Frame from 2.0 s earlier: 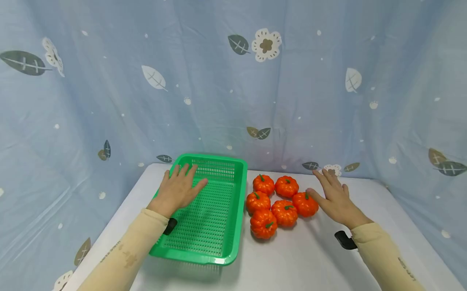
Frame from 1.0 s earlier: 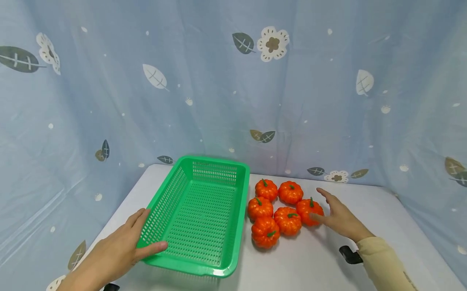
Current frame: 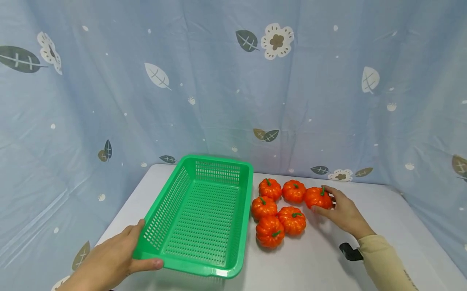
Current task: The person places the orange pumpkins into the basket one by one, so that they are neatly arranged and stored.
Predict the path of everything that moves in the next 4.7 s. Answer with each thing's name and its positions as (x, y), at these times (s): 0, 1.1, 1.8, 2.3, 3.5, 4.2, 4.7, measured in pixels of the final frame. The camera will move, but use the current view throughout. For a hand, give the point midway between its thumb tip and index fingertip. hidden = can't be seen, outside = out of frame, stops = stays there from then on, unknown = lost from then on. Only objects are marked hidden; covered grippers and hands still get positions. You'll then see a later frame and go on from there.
small orange pumpkin: (318, 199) (245, 186) (195, 184) (176, 204) (173, 238) (175, 238) (177, 237)
right hand: (317, 199) (242, 185) (189, 184) (171, 205) (168, 242) (166, 234) (177, 218)

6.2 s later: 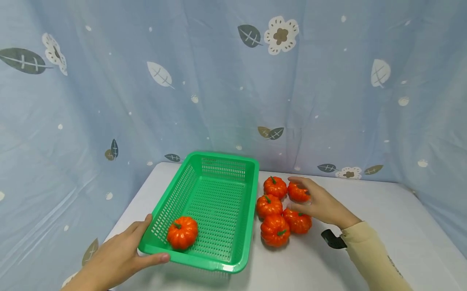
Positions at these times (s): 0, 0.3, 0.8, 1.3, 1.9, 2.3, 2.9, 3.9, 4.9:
small orange pumpkin: (298, 221) (298, 221) (295, 218) (296, 218) (298, 215) (302, 207) (293, 195) (252, 197) (227, 202)
right hand: (287, 194) (291, 208) (288, 214) (291, 219) (295, 216) (300, 208) (290, 195) (249, 198) (222, 204)

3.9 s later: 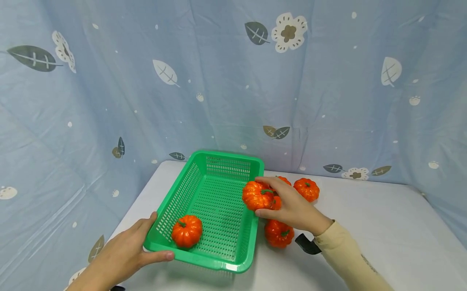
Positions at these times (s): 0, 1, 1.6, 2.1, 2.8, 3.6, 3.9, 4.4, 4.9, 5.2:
small orange pumpkin: (258, 196) (233, 202) (216, 209) (216, 219) (217, 227) stops
right hand: (254, 197) (227, 203) (210, 212) (210, 222) (212, 230) (212, 230) (211, 230) (209, 220) (226, 206) (244, 199)

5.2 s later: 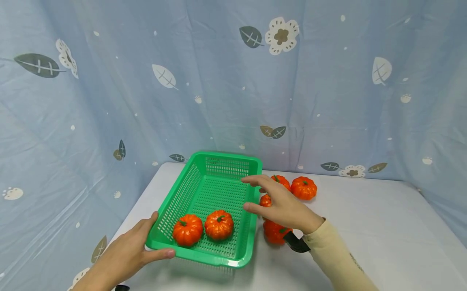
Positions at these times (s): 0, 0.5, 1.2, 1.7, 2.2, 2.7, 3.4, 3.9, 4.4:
small orange pumpkin: (276, 232) (276, 232) (276, 232) (276, 232) (275, 225) (276, 226) (280, 209) (258, 194) (236, 184)
right hand: (241, 196) (264, 198) (278, 224) (278, 234) (274, 233) (276, 233) (281, 214) (257, 200) (235, 186)

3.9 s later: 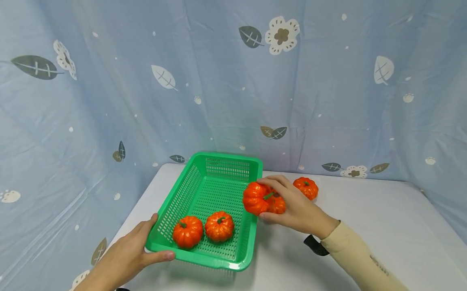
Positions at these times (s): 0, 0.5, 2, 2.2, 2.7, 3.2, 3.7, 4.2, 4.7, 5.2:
small orange pumpkin: (258, 198) (237, 187) (199, 190) (198, 193) (201, 201) (203, 205) stops
right hand: (257, 201) (235, 187) (195, 189) (195, 193) (197, 200) (197, 204) (197, 203) (194, 199) (194, 195) (201, 196)

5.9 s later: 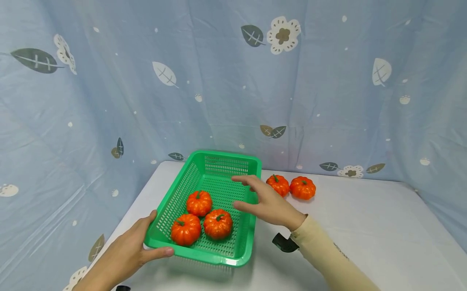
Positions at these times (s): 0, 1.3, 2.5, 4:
right hand: (231, 193) (272, 205) (267, 209) (268, 212)

